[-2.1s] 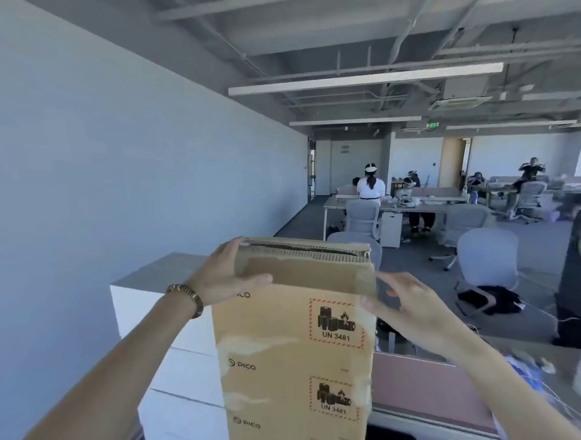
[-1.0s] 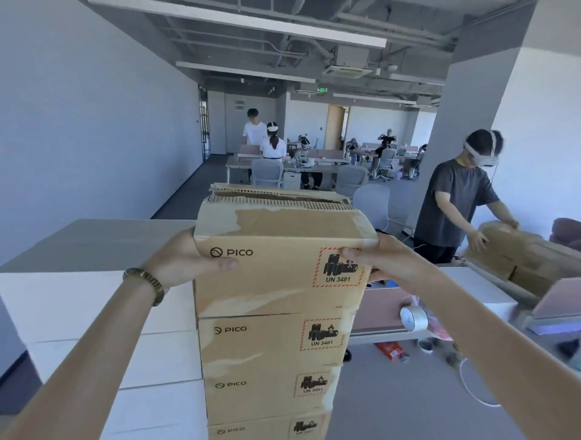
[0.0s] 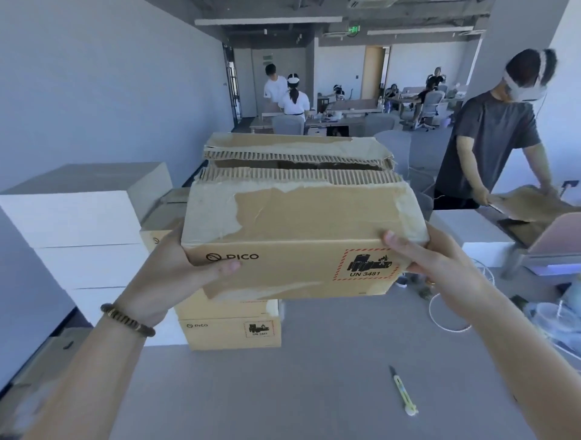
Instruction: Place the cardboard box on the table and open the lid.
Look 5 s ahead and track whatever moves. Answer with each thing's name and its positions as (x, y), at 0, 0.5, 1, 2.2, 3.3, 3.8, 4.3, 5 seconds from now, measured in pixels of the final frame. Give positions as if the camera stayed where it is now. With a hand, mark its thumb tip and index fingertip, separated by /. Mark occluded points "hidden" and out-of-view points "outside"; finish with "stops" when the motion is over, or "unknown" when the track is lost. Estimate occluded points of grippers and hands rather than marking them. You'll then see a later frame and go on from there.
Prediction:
brown PICO cardboard box: (300, 222) (390, 330) (333, 409) (316, 421) outside outside (321, 439) (296, 390)
left hand: (241, 268)/(230, 229) (334, 368)/(317, 327) outside/(278, 426) outside outside/(271, 429) (277, 375)/(266, 353) (266, 367)/(265, 377) (253, 329)/(249, 334)
right hand: (388, 235)/(380, 237) (473, 363)/(461, 348) outside/(391, 429) (392, 429)/outside outside/(367, 428) (364, 372)/(364, 347) (362, 367)/(359, 369) (331, 333)/(334, 329)

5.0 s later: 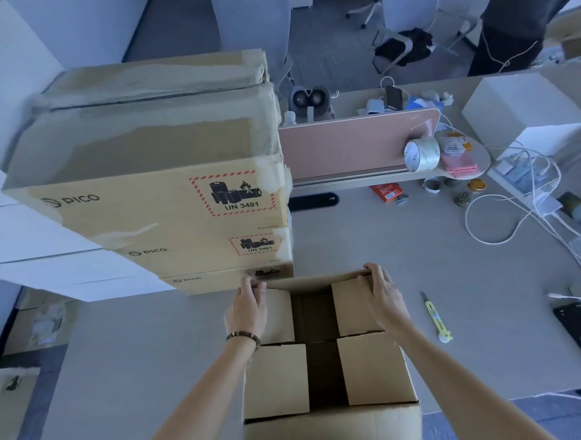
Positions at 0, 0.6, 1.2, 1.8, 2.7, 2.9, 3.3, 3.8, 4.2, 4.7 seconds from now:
brown PICO cardboard box: (325, 349) (322, 347) (322, 345) (324, 350) (320, 344) (321, 343) (323, 342) (324, 341) (320, 338) (327, 349)
left hand: (260, 282)/(255, 285) (308, 348)/(301, 331) (306, 349)/(302, 323) (257, 330)/(261, 315) (204, 344)/(201, 327) (252, 342)/(222, 317) (252, 342)/(237, 315) (247, 352)/(245, 331) (258, 342)/(242, 328) (216, 335)/(188, 317)
right hand: (362, 276)/(363, 268) (338, 351)/(342, 334) (339, 349)/(338, 335) (375, 321)/(354, 300) (439, 332)/(431, 300) (402, 324)/(405, 313) (383, 327)/(392, 309) (391, 325)/(394, 321) (382, 328)/(390, 318) (367, 314)/(375, 287)

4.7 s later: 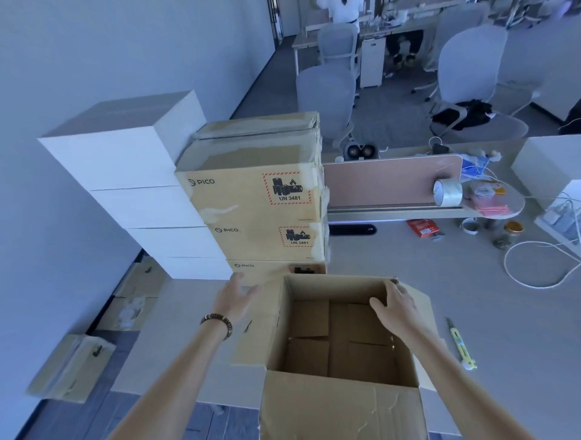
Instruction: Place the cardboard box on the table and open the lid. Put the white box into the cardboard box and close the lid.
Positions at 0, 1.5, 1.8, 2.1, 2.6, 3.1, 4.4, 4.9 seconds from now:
brown PICO cardboard box: (343, 337) (331, 382) stops
white box: (127, 143) (109, 144) (112, 143) (112, 142) (85, 148) (55, 170) hidden hidden
left hand: (259, 285)/(243, 274) (78, 169)/(70, 160) (79, 164)/(79, 146) (83, 166)/(90, 149) (42, 165)/(63, 152) (3, 192)/(25, 178) unknown
right hand: (375, 298)/(387, 283) (141, 157)/(154, 152) (140, 157)/(149, 147) (141, 163)/(141, 143) (108, 166)/(127, 146) (99, 187)/(123, 148) unknown

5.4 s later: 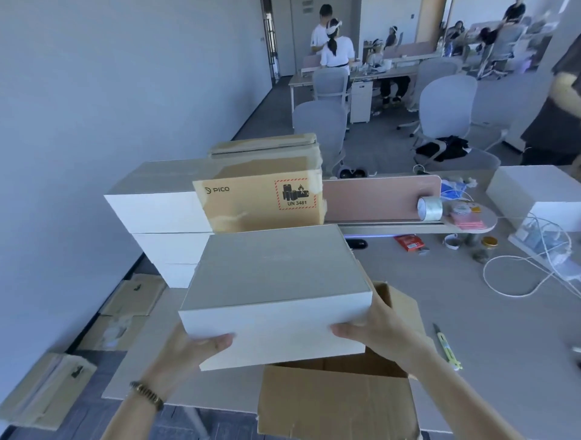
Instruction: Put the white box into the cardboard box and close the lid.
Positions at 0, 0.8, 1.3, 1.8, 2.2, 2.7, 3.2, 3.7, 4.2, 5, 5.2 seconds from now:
brown PICO cardboard box: (340, 377) (340, 377) (340, 377) (340, 377) (340, 377) (340, 377) (340, 377) (340, 377) (340, 377) (341, 339) (343, 336)
white box: (277, 298) (332, 305) (340, 306) (333, 308) (331, 307) (331, 312) (330, 320) (334, 322) (340, 334) stops
left hand: (230, 346)/(230, 325) (288, 338)/(281, 306) (298, 342)/(290, 312) (296, 342)/(289, 320) (297, 346)/(288, 327) (296, 361)/(282, 316) (293, 342)/(278, 315) (297, 339)/(275, 309) (298, 356)/(277, 328) (253, 345)/(253, 348) (245, 335)/(239, 336)
right hand: (330, 331)/(342, 269) (372, 350)/(385, 317) (380, 353)/(393, 326) (371, 355)/(387, 334) (370, 351)/(392, 332) (373, 366)/(399, 317) (378, 353)/(394, 323) (377, 337)/(396, 311) (385, 355)/(399, 327) (432, 339)/(433, 338) (428, 331)/(439, 333)

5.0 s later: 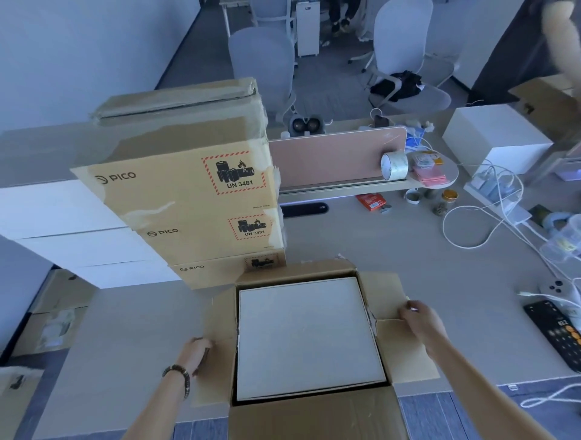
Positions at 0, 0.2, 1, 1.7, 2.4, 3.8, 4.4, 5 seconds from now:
brown PICO cardboard box: (310, 345) (310, 345) (315, 352) (306, 340) (309, 354) (308, 342) (307, 340) (307, 334)
left hand: (211, 349)/(212, 351) (199, 342)/(193, 342) (254, 318)/(251, 322) (264, 357)/(266, 320) (257, 380)/(260, 352) (255, 368)/(233, 347) (259, 366)/(236, 360) (261, 332)/(235, 318)
right hand: (401, 311)/(400, 308) (397, 307)/(407, 305) (372, 289)/(372, 301) (348, 348)/(348, 299) (365, 368)/(354, 334) (371, 350)/(376, 341) (369, 350)/(369, 337) (361, 309)/(366, 302)

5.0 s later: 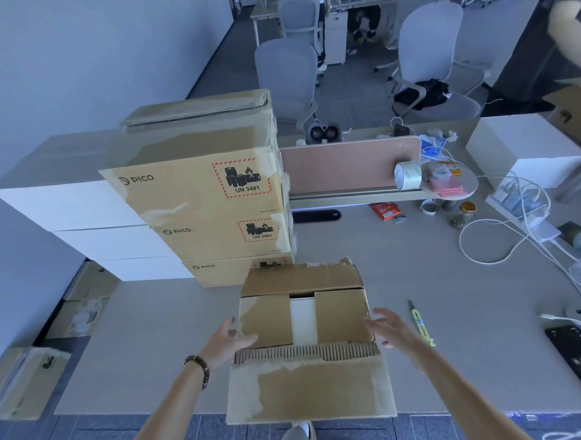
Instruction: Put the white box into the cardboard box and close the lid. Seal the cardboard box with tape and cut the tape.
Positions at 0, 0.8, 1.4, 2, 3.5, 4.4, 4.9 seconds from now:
brown PICO cardboard box: (307, 337) (314, 350) (310, 346) (311, 360) (320, 335) (293, 324) (293, 324)
left hand: (261, 331)/(239, 317) (252, 288)/(251, 290) (229, 290)/(247, 297) (256, 344)/(251, 330) (258, 291)/(242, 270) (335, 258)/(328, 256) (387, 203)/(380, 205)
right hand: (361, 317)/(369, 311) (354, 292)/(356, 287) (380, 278)/(362, 282) (361, 328)/(356, 318) (343, 293)/(347, 270) (377, 261)/(377, 254) (419, 207)/(418, 205)

